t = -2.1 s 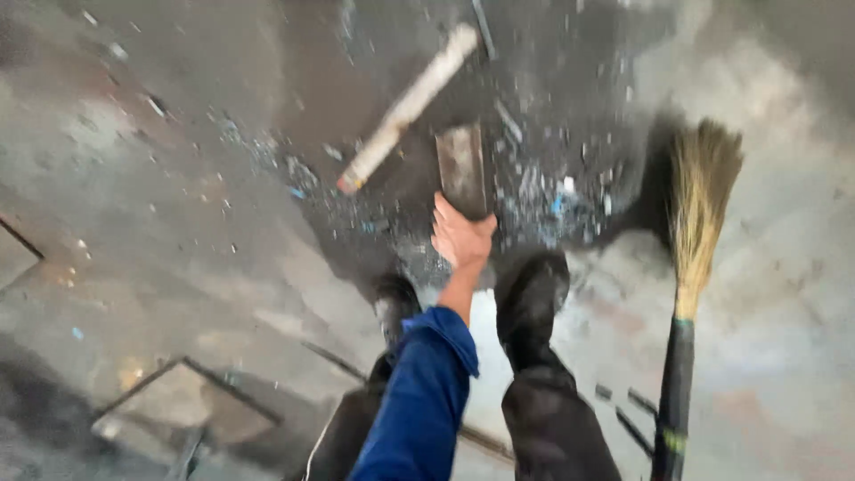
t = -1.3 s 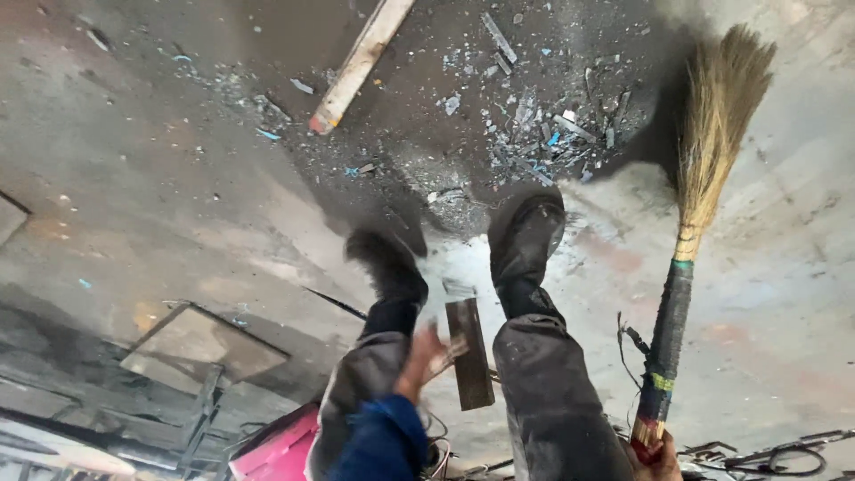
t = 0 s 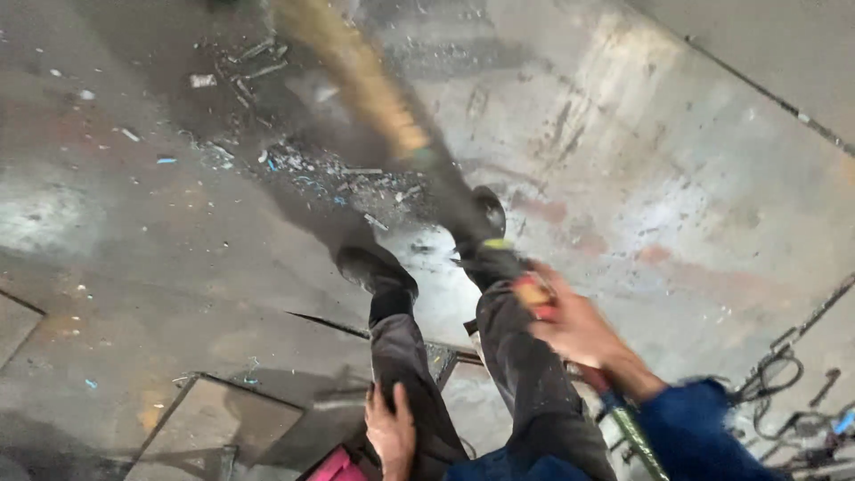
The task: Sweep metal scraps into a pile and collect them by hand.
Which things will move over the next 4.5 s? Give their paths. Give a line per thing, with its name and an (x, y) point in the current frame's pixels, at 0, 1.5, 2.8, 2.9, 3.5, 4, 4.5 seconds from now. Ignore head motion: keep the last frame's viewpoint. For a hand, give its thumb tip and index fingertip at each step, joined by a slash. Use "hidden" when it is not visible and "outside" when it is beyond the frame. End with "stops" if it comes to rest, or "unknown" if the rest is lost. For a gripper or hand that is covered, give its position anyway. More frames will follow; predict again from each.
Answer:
straw broom with multicolored taped handle: (474, 220) (248, 274) (151, 341) (161, 296) outside outside outside
long pale metal bar with red tip: (345, 397) (362, 408) stops
bunch of gray metal scraps: (307, 171) (186, 134) (143, 94) stops
left hand: (395, 389)/(374, 383) (349, 375)/(328, 371) (315, 365)/(302, 365) (311, 353)/(300, 358) (344, 208)/(310, 217) outside outside
right hand: (531, 325)/(536, 259) (262, 324)/(270, 294) (205, 366)/(188, 324) (213, 334)/(221, 287) outside outside outside

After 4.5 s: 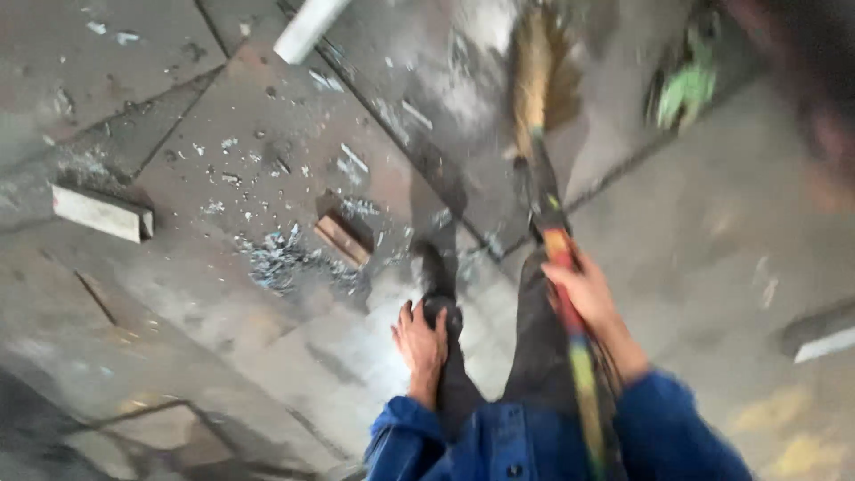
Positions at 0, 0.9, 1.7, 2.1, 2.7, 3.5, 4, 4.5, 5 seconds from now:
straw broom with multicolored taped handle: (548, 194) (509, 118) (440, 182) (536, 171) (455, 268) (587, 329) (604, 339) (607, 343) (580, 292)
left hand: (442, 309)/(419, 297) (475, 307)/(450, 304) (464, 313)/(441, 311) (458, 323)/(438, 321) (443, 350)/(424, 342) (535, 390)/(511, 388) (572, 422)/(554, 420) (582, 434)/(567, 431) outside
right hand: (547, 268)/(558, 239) (560, 204)/(560, 148) (495, 225)/(479, 180) (557, 253)/(569, 233) (487, 331)/(495, 289) (659, 394)/(640, 352) (684, 391)/(657, 352) (691, 384)/(655, 343) (627, 363)/(624, 333)

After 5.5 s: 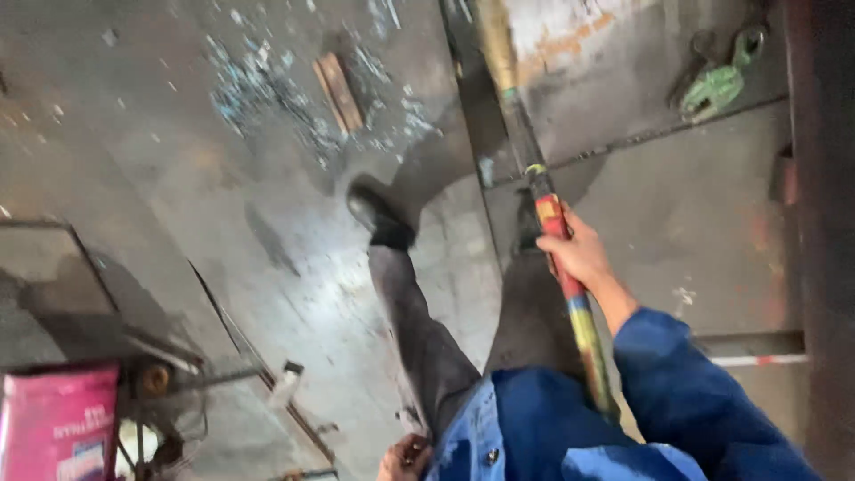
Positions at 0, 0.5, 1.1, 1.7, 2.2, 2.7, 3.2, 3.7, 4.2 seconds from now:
straw broom with multicolored taped handle: (532, 158) (471, 69) outside outside outside outside outside outside outside
short rusty steel channel piece: (338, 92) (338, 92) (338, 92) (345, 82) (304, 103) (342, 283) (338, 308) stops
right hand: (531, 246)/(541, 206) (448, 175)/(474, 126) outside outside outside (383, 22)/outside (295, 24)/(254, 2) (420, 12)/outside outside

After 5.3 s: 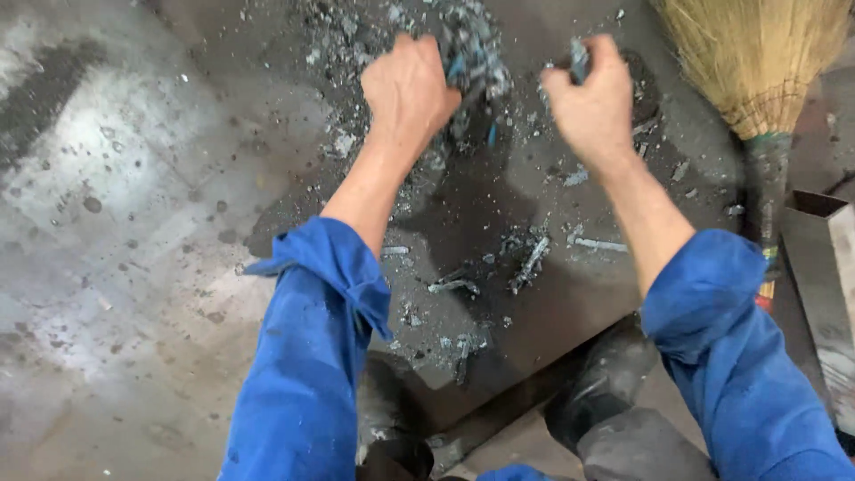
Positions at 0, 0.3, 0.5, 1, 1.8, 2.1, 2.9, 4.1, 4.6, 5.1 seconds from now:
bunch of gray metal scraps: (461, 64) (407, 75) (348, 120) (389, 149) (364, 209) (361, 218) (368, 267) (364, 277) (400, 285) (449, 244)
left hand: (447, 87)/(423, 59) (414, 86)/(410, 85) (354, 98)/(359, 108) (389, 164)/(367, 165) (371, 228)/(346, 224) (361, 243)/(344, 238) (364, 277)/(361, 276) (345, 285)/(352, 256) (396, 315)/(391, 289) (454, 284)/(433, 265)
right hand: (555, 76)/(566, 64) (460, 101)/(485, 104) (480, 80)/(492, 71) (443, 92)/(450, 84) (442, 191)/(438, 172) (424, 200)/(415, 189) (465, 309)/(467, 294) (529, 309)/(520, 275) (560, 290)/(579, 259) (570, 279)/(597, 250)

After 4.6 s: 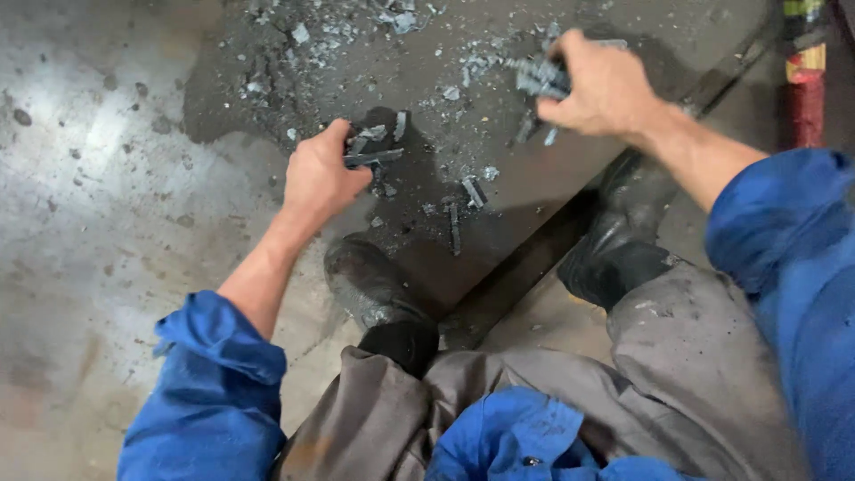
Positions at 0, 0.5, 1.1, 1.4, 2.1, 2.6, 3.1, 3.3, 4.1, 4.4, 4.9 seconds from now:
bunch of gray metal scraps: (369, 147) (417, 90) (453, 87) (427, 89) (372, 133) (299, 126) (314, 168) (310, 148) (294, 139) (302, 143) (240, 158)
left hand: (361, 168)/(348, 139) (420, 123)/(388, 102) (440, 90)/(433, 91) (406, 78)/(432, 96) (359, 84)/(399, 73) (264, 65)/(310, 68) (279, 130)/(326, 127) (263, 108)/(320, 99) (241, 105)/(298, 98) (242, 101)/(299, 95) (166, 130)/(227, 114)
right hand: (546, 103)/(563, 56) (559, 92)/(585, 43) (466, 116)/(481, 72) (436, 120)/(446, 80) outside outside outside outside outside (345, 53)/(334, 42) (341, 56)/(320, 50)

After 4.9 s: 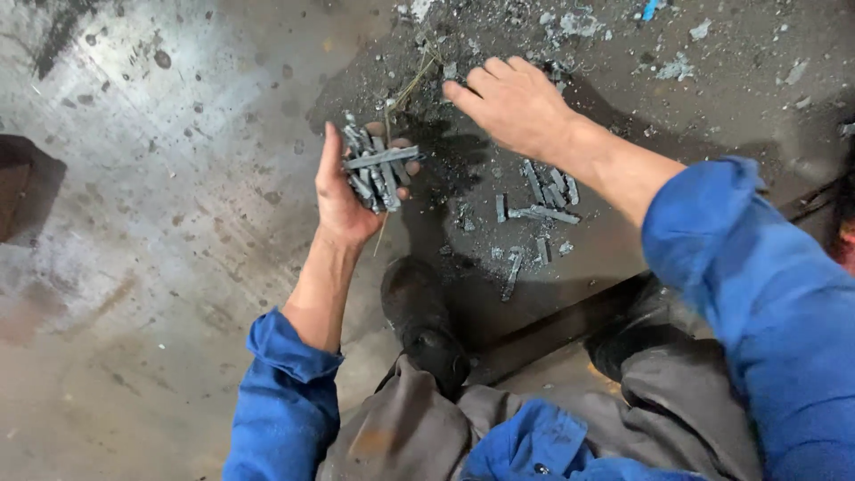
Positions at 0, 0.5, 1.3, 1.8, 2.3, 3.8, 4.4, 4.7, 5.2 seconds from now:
bunch of gray metal scraps: (374, 167) (421, 186) (441, 200) (466, 210) (486, 201) (438, 179) (451, 187) (450, 182) (453, 214)
left hand: (322, 124)/(378, 125) (386, 133)/(432, 145) (416, 151)/(456, 159) (449, 157)/(485, 171) (471, 156)/(509, 172) (413, 133)/(459, 143) (426, 140)/(471, 149) (422, 133)/(475, 138) (431, 165)/(474, 177)
right hand: (489, 104)/(474, 94) (475, 178)/(480, 130) (523, 213)/(543, 171) (573, 172)/(577, 151) (559, 192)/(588, 154) (530, 196)/(535, 185) (537, 249)/(575, 236) (524, 278)/(543, 261) (522, 247)/(540, 218)

